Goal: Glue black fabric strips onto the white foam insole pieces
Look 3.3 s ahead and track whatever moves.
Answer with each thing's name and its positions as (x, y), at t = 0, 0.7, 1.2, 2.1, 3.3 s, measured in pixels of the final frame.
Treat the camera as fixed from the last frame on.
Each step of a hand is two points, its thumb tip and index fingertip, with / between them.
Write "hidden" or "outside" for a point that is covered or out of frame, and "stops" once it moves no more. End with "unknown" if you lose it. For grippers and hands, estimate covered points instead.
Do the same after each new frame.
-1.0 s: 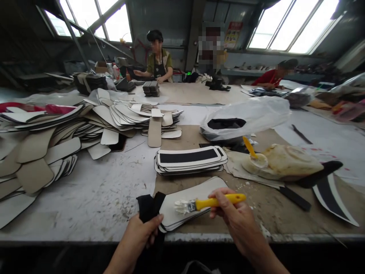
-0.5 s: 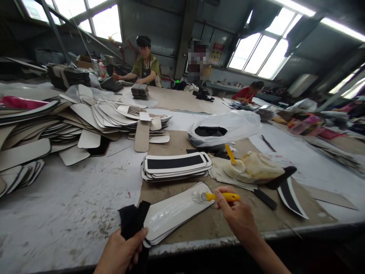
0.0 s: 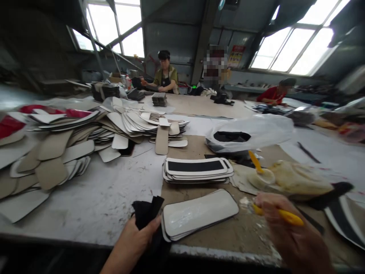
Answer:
yellow glue brush: (268, 211) (194, 224) (251, 237) (231, 205) (232, 203)
bunch of black fabric strips: (148, 215) (162, 239) (138, 243) (161, 210) (158, 210)
black fabric strip: hidden hidden (190, 234) (199, 212) (198, 213)
left hand: (161, 218)/(153, 230) (174, 248)/outside (155, 248)/(151, 270) (171, 217)/(165, 220) (169, 213)/(162, 210)
right hand: (261, 206)/(255, 206) (181, 221)/(188, 242) (228, 209)/(230, 220) (227, 203)/(232, 209) (229, 202)/(232, 207)

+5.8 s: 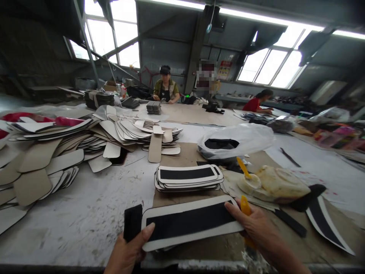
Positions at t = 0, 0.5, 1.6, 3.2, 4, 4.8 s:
yellow glue brush: (247, 222) (243, 215) (200, 214) (203, 236) (244, 225) (180, 226)
bunch of black fabric strips: (133, 224) (138, 208) (147, 224) (148, 225) (136, 223) (152, 241)
white foam insole piece: (193, 222) (191, 213) (194, 173) stops
black fabric strip: (193, 222) (191, 214) (194, 173) stops
left hand: (156, 222)/(151, 220) (157, 204)/(154, 218) (162, 228)/(155, 243) (163, 231)/(149, 257) (152, 225)/(138, 243) (164, 253)/outside
right hand: (226, 203)/(231, 212) (229, 197)/(230, 205) (213, 195)/(201, 202) (200, 234)/(194, 227) (230, 219)/(227, 217) (175, 224)/(179, 241)

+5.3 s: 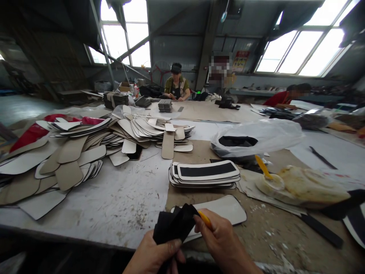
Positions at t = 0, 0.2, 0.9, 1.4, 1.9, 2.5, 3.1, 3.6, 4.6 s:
yellow glue brush: (204, 218) (213, 210) (245, 211) (238, 212) (238, 212) (236, 208) (238, 206) (248, 205) (266, 202)
bunch of black fabric strips: (173, 227) (171, 228) (156, 209) (169, 207) (166, 206) (166, 207) (166, 208) (167, 209) (161, 204)
black fabric strip: hidden (190, 216) (200, 213) (209, 214) (208, 213) (208, 213) (208, 213) (209, 212) (211, 215)
left hand: (183, 238)/(183, 261) (177, 238)/(177, 257) (169, 219)/(163, 224) (177, 218)/(168, 210) (177, 217)/(169, 210) (176, 216)/(165, 212) (177, 218)/(166, 219) (178, 218)/(169, 225) (172, 214)/(169, 214)
right hand: (197, 216)/(198, 231) (205, 208)/(208, 225) (230, 207)/(233, 216) (237, 212)/(239, 215) (237, 214)/(238, 215) (238, 210)/(238, 213) (240, 208)/(239, 209) (245, 202)/(244, 202) (243, 198)/(251, 209)

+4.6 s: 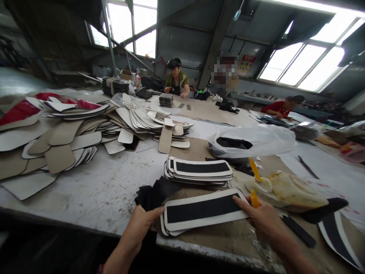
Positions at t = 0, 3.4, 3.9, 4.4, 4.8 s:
yellow glue brush: (255, 201) (283, 175) (314, 184) (283, 219) (200, 211)
bunch of black fabric strips: (154, 195) hidden hidden (163, 197) (163, 200)
white foam insole piece: (205, 209) (198, 165) stops
black fabric strip: (204, 209) (198, 165) stops
right hand: (234, 196)/(240, 207) (275, 173)/(278, 174) (315, 176)/(306, 178) (299, 209)/(283, 209) (207, 201)/(202, 207)

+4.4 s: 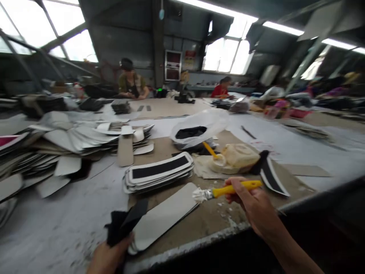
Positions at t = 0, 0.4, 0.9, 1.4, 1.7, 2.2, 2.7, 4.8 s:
yellow glue brush: (227, 190) (160, 221) (198, 193) (201, 202) (189, 225) (124, 248) (118, 268) (198, 236)
bunch of black fabric strips: (124, 224) (124, 228) (125, 230) (124, 226) (105, 226) (55, 253) (43, 269) hidden
left hand: (132, 229)/(129, 239) (131, 237)/(119, 251) (129, 237)/(118, 253) (129, 236)/(117, 254) (116, 231)/(102, 251) (80, 243)/(85, 250) (67, 240)/(83, 239) unknown
right hand: (233, 178)/(226, 181) (163, 209)/(163, 215) (196, 190)/(196, 190) (196, 202)/(191, 200) (188, 225)/(181, 229) outside/(106, 262) outside (177, 218)/(195, 231)

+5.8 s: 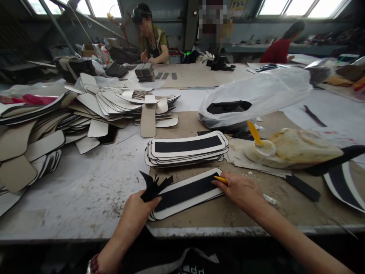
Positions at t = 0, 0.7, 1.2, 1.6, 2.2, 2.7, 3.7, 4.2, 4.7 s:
yellow glue brush: (222, 180) (222, 179) (225, 177) (236, 172) (249, 169) (256, 195) (251, 204) (242, 144) (236, 173)
bunch of black fabric strips: (154, 188) (154, 188) (154, 188) (156, 188) (146, 187) (129, 199) (119, 199) (121, 196) (124, 194)
white foam insole piece: (187, 192) (187, 192) (187, 192) (189, 193) (192, 192) (184, 201) (176, 203) (184, 141) (184, 144)
black fabric strip: (187, 191) (187, 193) (186, 193) (190, 192) (195, 188) (187, 196) (176, 200) (184, 142) (184, 144)
left hand: (160, 196)/(157, 194) (159, 196)/(156, 195) (159, 195)/(155, 194) (159, 196)/(156, 194) (155, 197)/(153, 191) (142, 207)/(144, 199) (140, 205)/(136, 193) unknown
right hand: (216, 181)/(221, 181) (217, 180)/(223, 183) (219, 179)/(224, 183) (228, 170)/(231, 178) (234, 168)/(238, 177) (234, 172)/(235, 179) (230, 181)/(235, 188) (221, 133)/(230, 141) (241, 144)/(224, 158)

